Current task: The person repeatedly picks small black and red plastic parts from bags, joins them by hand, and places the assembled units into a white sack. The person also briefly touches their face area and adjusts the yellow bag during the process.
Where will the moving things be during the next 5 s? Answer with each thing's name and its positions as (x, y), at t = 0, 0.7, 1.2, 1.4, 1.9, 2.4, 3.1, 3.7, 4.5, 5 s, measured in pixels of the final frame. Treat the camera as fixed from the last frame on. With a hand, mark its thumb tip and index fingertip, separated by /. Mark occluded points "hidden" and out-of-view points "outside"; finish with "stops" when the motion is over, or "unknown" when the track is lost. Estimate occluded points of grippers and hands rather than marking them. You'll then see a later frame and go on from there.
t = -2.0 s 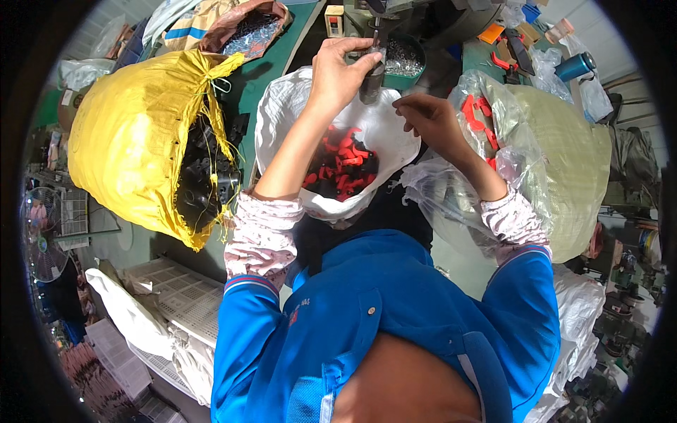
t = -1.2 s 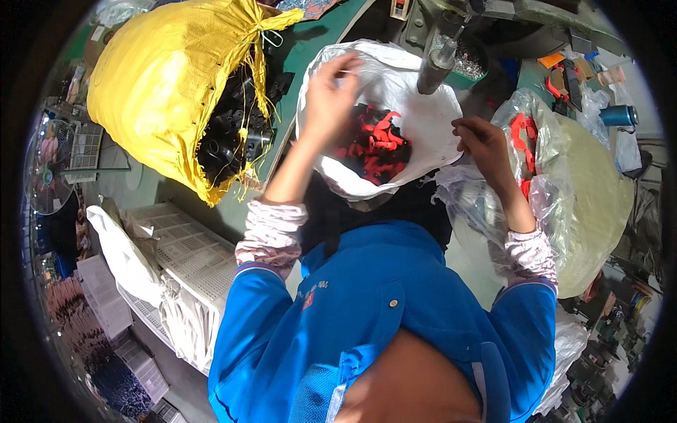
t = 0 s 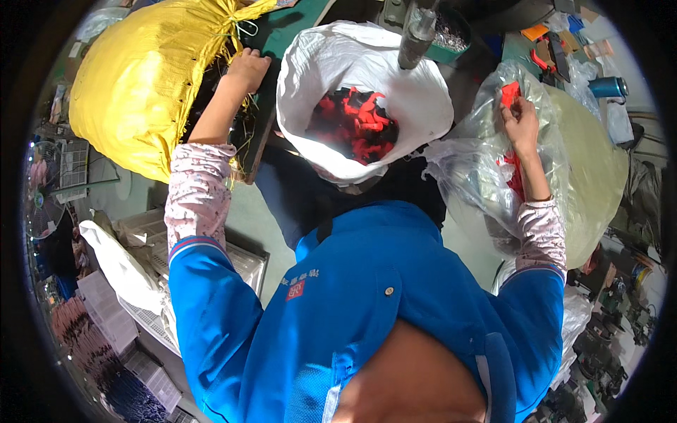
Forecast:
black plastic bracket: hidden (340, 42) (384, 49) (402, 23) (412, 11) (411, 12) outside (354, 52) (352, 63) (354, 61)
red plastic lever: (510, 94) (436, 54) (419, 47) (443, 25) (442, 19) (441, 20) (428, 3) (376, 75) (370, 85) (373, 90)
left hand: (250, 78)/(264, 60) (325, 24)/(332, 30) (392, 39)/(396, 35) (394, 15)/(405, 12) outside/(418, 7) outside/(409, 9) outside (343, 48)/(358, 47) (339, 59)/(350, 61) (343, 63)/(357, 57)
right hand: (504, 104)/(514, 99) (449, 73)/(436, 62) (429, 60)/(422, 45) (444, 42)/(443, 23) (447, 24)/(445, 31) (442, 28)/(439, 34) (435, 10)/(427, 13) (395, 79)/(394, 69) (390, 93)/(387, 82) (391, 95)/(390, 87)

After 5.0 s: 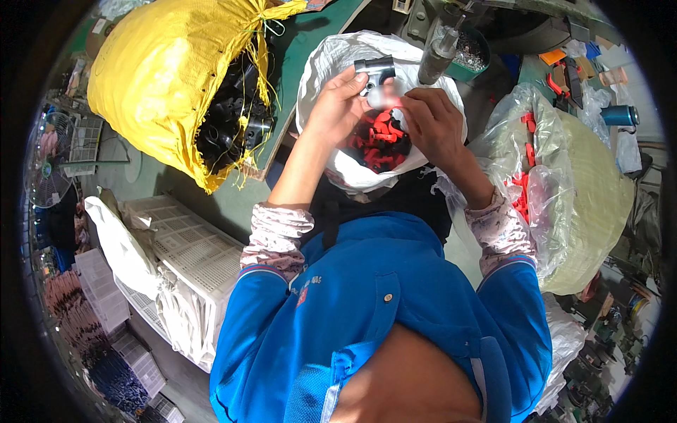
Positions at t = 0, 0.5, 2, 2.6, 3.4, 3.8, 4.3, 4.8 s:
black plastic bracket: (376, 72) (378, 73) (374, 110) hidden hidden hidden hidden hidden
red plastic lever: (391, 102) (394, 104) (404, 124) hidden hidden hidden hidden hidden
black plastic bracket: hidden hidden hidden hidden (225, 95) (181, 133) (222, 119) (388, 113)
left hand: (364, 73)/(379, 68) (364, 71)/(377, 62) (366, 90)/(366, 101) (246, 111)/(235, 101) (229, 104)/(213, 93) (184, 146)/(167, 133) (212, 129)/(179, 109) (383, 110)/(390, 98)
right hand: (408, 108)/(407, 101) (407, 111)/(410, 99) (401, 137)/(391, 102) (406, 135)/(409, 112) (528, 133)/(530, 129) (525, 127)/(526, 120) (524, 128)/(530, 130) (512, 153)/(522, 157)

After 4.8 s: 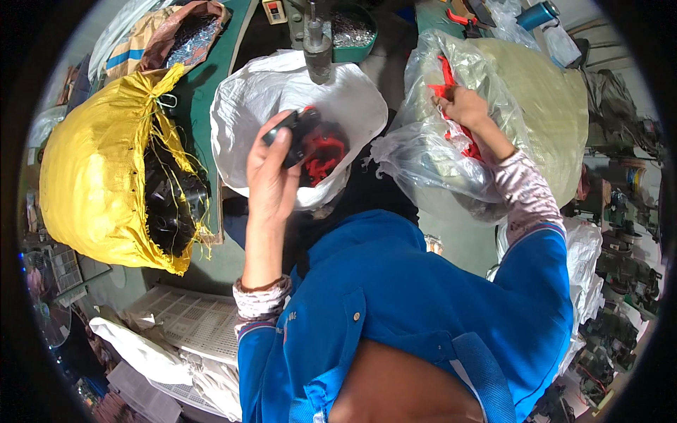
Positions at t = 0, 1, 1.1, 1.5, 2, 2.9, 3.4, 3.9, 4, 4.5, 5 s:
black plastic bracket: (290, 134) (288, 76) (292, 46) (293, 25) (299, 30) (260, 79) (265, 86) (268, 92) (266, 89) (270, 112) (285, 135)
red plastic lever: (439, 92) (321, 53) (328, 25) (329, 10) (331, 25) (282, 103) (285, 109) (283, 117) (286, 114) (306, 116) (316, 133)
left hand: (283, 135)/(287, 118) (280, 64)/(289, 51) (275, 37)/(291, 27) (287, 6)/(301, 12) (277, 16)/(296, 28) (245, 94)/(261, 85) (253, 103)/(262, 87) (252, 108)/(260, 98) (254, 108)/(260, 93) (254, 115)/(260, 105) (271, 124)/(282, 128)
right hand: (441, 102)/(454, 101) (328, 61)/(318, 49) (331, 34)/(329, 18) (335, 20)/(340, 24) (333, 31)/(338, 40) (307, 105)/(291, 90) (311, 112)/(292, 103) (307, 114)/(291, 107) (308, 113)/(293, 106) (311, 111)/(301, 106) (322, 150)/(297, 118)

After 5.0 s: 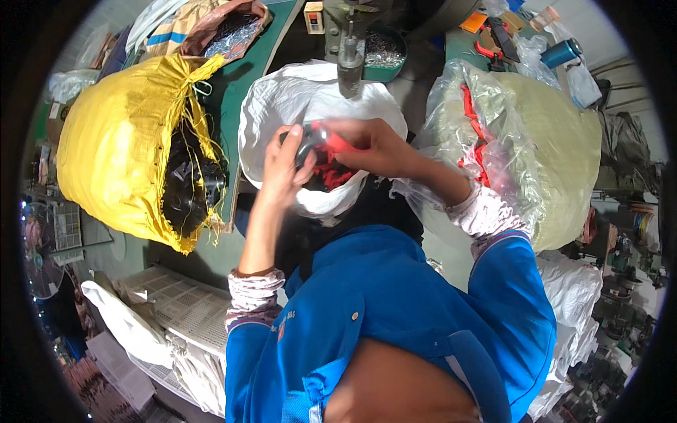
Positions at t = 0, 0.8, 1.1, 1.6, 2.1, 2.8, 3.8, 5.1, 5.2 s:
black plastic bracket: (308, 142) (317, 153) (317, 145) (285, 142) hidden hidden hidden hidden hidden
red plastic lever: (337, 144) (346, 157) (342, 150) hidden hidden hidden hidden hidden hidden
green woven sack with clear plastic liner: (520, 157) (520, 157) (520, 157) (520, 157) (513, 154) (507, 171) (490, 149) (493, 152) (498, 156)
left hand: (297, 129)/(307, 134) (303, 135)/(313, 145) (298, 134)/(313, 141) (297, 138)/(295, 134) (312, 156)/(302, 135) (298, 172)/(299, 160) (351, 170)/(351, 157) (352, 170)/(357, 161) (368, 167)/(372, 154)
right hand: (340, 160)/(322, 128) (351, 169)/(326, 140) (340, 160)/(333, 130) (431, 92)/(430, 84) (489, 108)/(486, 96) (552, 114)/(553, 116) (525, 90)/(528, 94) (552, 103)/(545, 105) (549, 100)/(542, 101)

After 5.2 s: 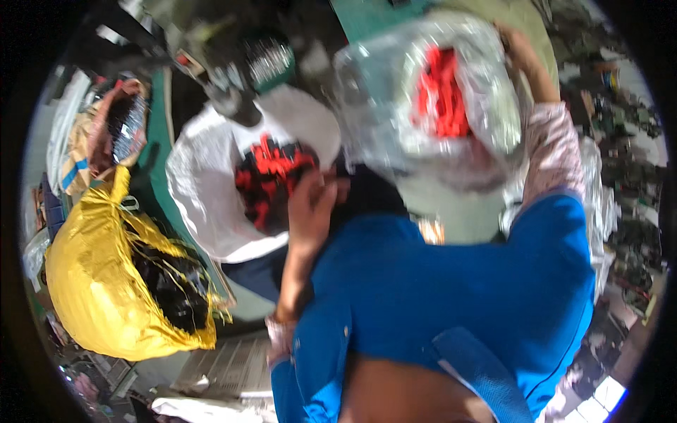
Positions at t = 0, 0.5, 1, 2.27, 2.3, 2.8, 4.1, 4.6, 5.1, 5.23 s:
green woven sack with clear plastic liner: (450, 100) (442, 101) (442, 96) (499, 52) (499, 51) (472, 63) (448, 84) (467, 93) (482, 83) (478, 77)
left hand: (327, 193)/(324, 176) (360, 180)/(344, 159) (354, 188)/(352, 172) (339, 199)/(341, 188) (340, 199)/(341, 188) (356, 192)/(357, 181) unknown
right hand: (479, 21)/(471, 24) (390, 162)/(396, 132) (485, 82)/(480, 78) (537, 31)/(528, 24) (540, 30)/(531, 23) (488, 51)/(484, 41) (408, 133)/(403, 112) (420, 122)/(418, 103) (494, 68)/(491, 62) (496, 70)/(493, 63)

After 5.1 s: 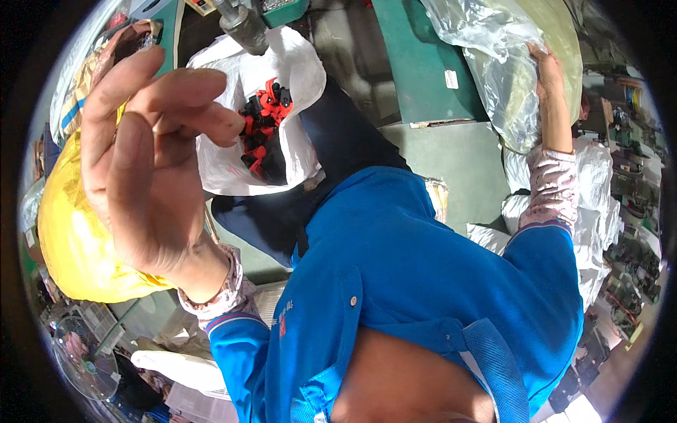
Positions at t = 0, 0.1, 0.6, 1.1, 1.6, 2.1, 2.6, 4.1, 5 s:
green woven sack with clear plastic liner: (513, 58) (510, 51) (516, 35) (509, 34) (475, 43) (477, 50) (470, 47) stops
left hand: (104, 142)/(147, 54) (122, 142)/(156, 68) (78, 171)/(90, 118) (70, 197)/(77, 139) (87, 243)/(80, 187) (112, 261)/(93, 211) (129, 258)/(103, 215) (119, 218)/(118, 180) (150, 278)/(144, 263)
right hand: (527, 43)/(525, 37) (529, 45)/(527, 39) (536, 43)/(531, 41) (520, 38)/(518, 35) (433, 51)/(435, 40) outside outside outside outside

